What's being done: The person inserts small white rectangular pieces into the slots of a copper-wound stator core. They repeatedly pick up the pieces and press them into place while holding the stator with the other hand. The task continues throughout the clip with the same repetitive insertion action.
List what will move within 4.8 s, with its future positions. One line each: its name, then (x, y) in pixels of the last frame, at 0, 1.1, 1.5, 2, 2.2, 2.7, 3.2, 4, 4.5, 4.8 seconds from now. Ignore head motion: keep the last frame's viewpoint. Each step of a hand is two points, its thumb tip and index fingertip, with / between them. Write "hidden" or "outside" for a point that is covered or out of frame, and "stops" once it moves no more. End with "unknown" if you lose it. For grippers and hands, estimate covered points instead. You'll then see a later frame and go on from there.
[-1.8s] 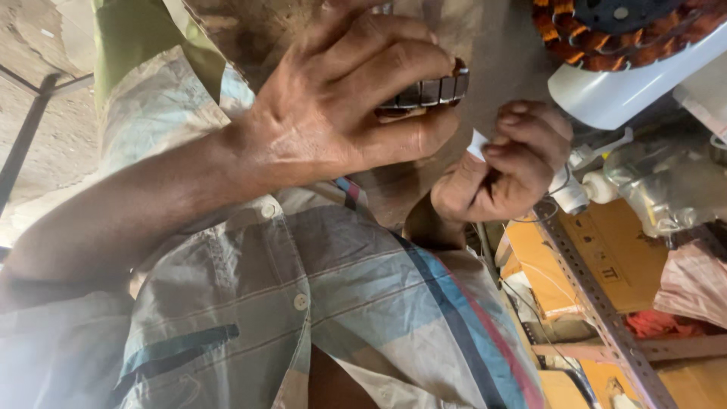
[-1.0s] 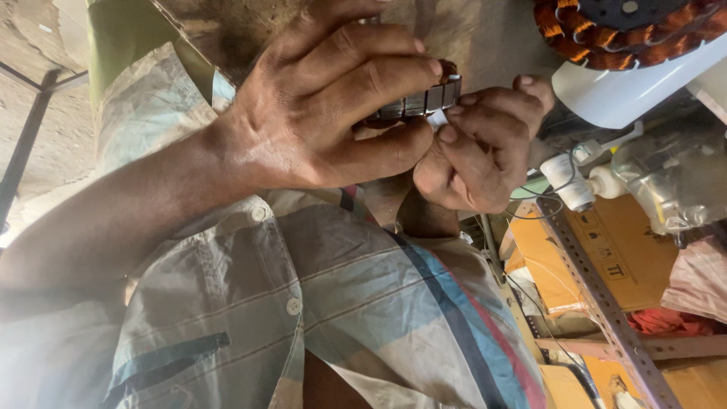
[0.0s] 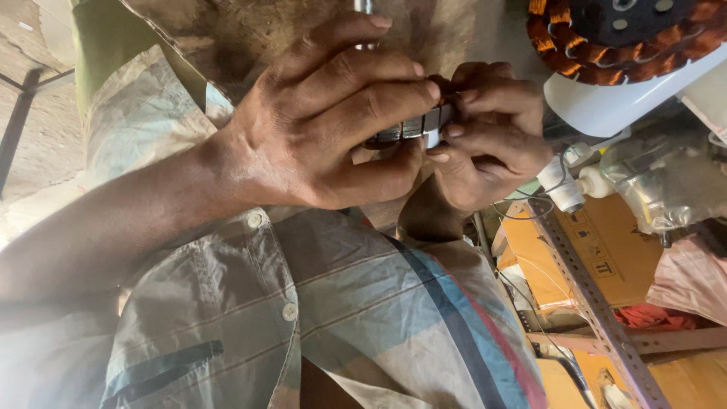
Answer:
copper-wound stator with steel shaft: (384, 127) (364, 142) (384, 119) (403, 135) (401, 149) (397, 132) (400, 130) (396, 128) (461, 301) (477, 272)
left hand: (382, 143)/(375, 143) (385, 146)/(386, 142) (390, 145)/(383, 104) (411, 153)/(429, 97) (419, 156)/(431, 116) (408, 128)/(422, 95) (407, 134)/(421, 93) (396, 130)/(410, 96) (436, 265)/(507, 321) (441, 247)/(496, 277)
right hand: (430, 163)/(455, 134) (416, 163)/(439, 144) (634, 220)/(616, 187) unknown

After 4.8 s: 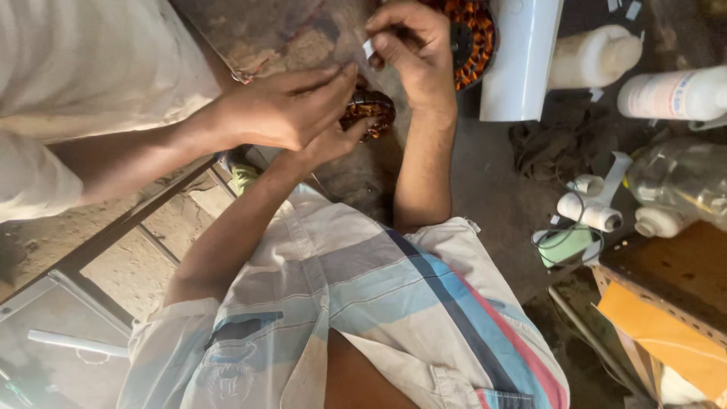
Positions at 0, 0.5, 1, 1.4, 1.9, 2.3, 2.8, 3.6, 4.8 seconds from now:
small white insulation piece: (368, 48) (414, 130) (407, 129) (401, 128) (394, 126) (393, 131) (399, 126) (387, 118) hidden
left hand: (335, 97)/(362, 101) (359, 131)/(363, 118) (363, 126)/(360, 110) (365, 123)/(362, 115) (371, 127)/(376, 116) (376, 126)/(379, 118) (374, 122)/(378, 115) (374, 125)/(375, 114) (370, 120)/(363, 123)
right hand: (377, 44)/(375, 36) (407, 128)/(408, 119) (372, 132)/(369, 115) (377, 131)/(370, 113) (394, 126)/(400, 119) (390, 130)/(392, 124) (398, 126)/(406, 133) (389, 125)/(391, 118) (381, 125)/(395, 120)

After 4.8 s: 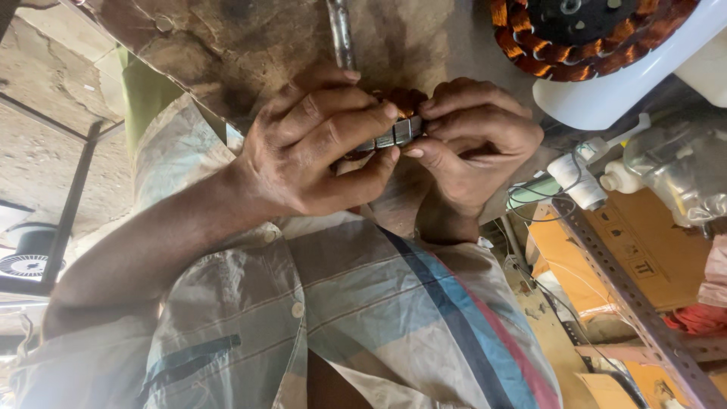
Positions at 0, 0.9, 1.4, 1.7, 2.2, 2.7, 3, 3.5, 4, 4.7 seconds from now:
copper-wound stator with steel shaft: (366, 139) (374, 204) (364, 175) (361, 177) (360, 175) (358, 178) (360, 170) (363, 166) (365, 164) (409, 285)
left hand: (390, 137)/(378, 154) (375, 209)/(403, 219) (370, 187)/(405, 183) (361, 185)/(405, 180) (355, 187)/(394, 177) (355, 188)/(399, 183) (352, 179)/(395, 173) (354, 175)/(392, 170) (352, 171)/(391, 166) (389, 241)/(452, 266)
right hand: (409, 150)/(432, 127) (403, 227)/(398, 170) (338, 386)/(335, 374) (360, 351)/(353, 349) (338, 307)/(334, 300) (330, 288)/(326, 279) (329, 284)/(320, 266) (326, 286)/(322, 257) (332, 298)/(328, 269) unknown

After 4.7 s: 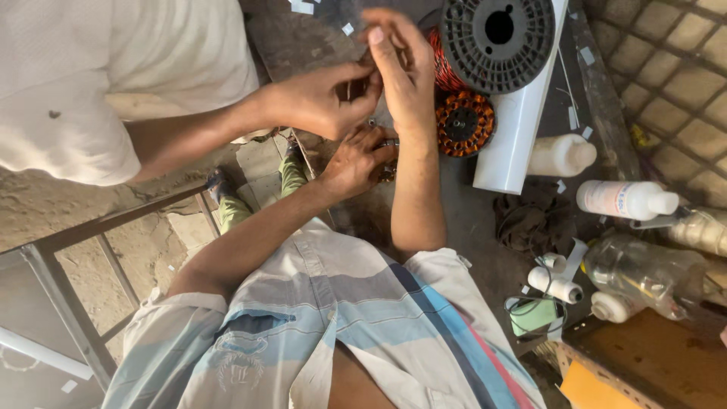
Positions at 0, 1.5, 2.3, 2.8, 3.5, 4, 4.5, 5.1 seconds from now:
copper-wound stator with steel shaft: (385, 157) (381, 154) (383, 144) (385, 142) (383, 148) (378, 148) stops
small white insulation piece: hidden (398, 146) (408, 160) (398, 164) (411, 175) (398, 167) (397, 164) (395, 159)
left hand: (372, 112)/(394, 109) (384, 168)/(383, 140) (377, 157)/(387, 143) (384, 156)/(392, 147) (381, 161)/(390, 151) (379, 160)/(389, 149) (380, 158)/(386, 152) (379, 160)/(384, 154)
right hand: (377, 39)/(372, 19) (401, 144)/(403, 143) (405, 158)/(411, 156) (400, 167)/(402, 160) (413, 171)/(420, 175) (399, 170)/(405, 174) (398, 170)/(403, 167) (392, 164)/(398, 159)

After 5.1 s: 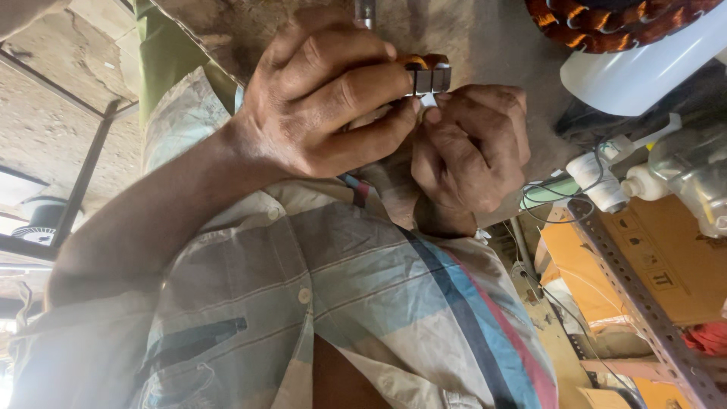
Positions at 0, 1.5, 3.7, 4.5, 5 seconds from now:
copper-wound stator with steel shaft: (378, 82) (379, 103) hidden hidden (483, 118)
small white insulation piece: (428, 100) (419, 117) hidden hidden hidden
left hand: (389, 104)/(403, 102) (386, 114)/(392, 123) unknown
right hand: (418, 106)/(434, 111) (420, 132)/(447, 103) outside unknown

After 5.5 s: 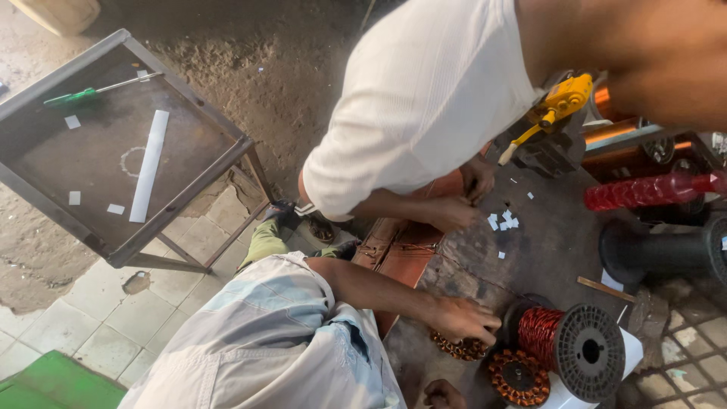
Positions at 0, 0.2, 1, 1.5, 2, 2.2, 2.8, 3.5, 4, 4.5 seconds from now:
copper-wound stator with steel shaft: (460, 340) (450, 325) (458, 304) (460, 300) (459, 300) (460, 301) (458, 299) (455, 296) stops
small white insulation piece: hidden hidden (468, 328) (459, 317) (459, 320) (462, 320) (465, 313) stops
left hand: (461, 337)/(496, 346) (454, 311)/(490, 319) (446, 304)/(462, 301) (451, 304)/(465, 304) (451, 304)/(464, 303) (450, 304)/(464, 303) (448, 301)/(460, 301) (445, 297)/(456, 297) (444, 295)/(450, 295) (444, 296)/(450, 297)
right hand: (429, 381)/(427, 378) (420, 375)/(414, 365) (467, 327)/(471, 329) (458, 319)/(463, 322) (462, 321)/(463, 325) (465, 322)/(465, 325) (465, 319)/(470, 317) (463, 319)/(467, 314) stops

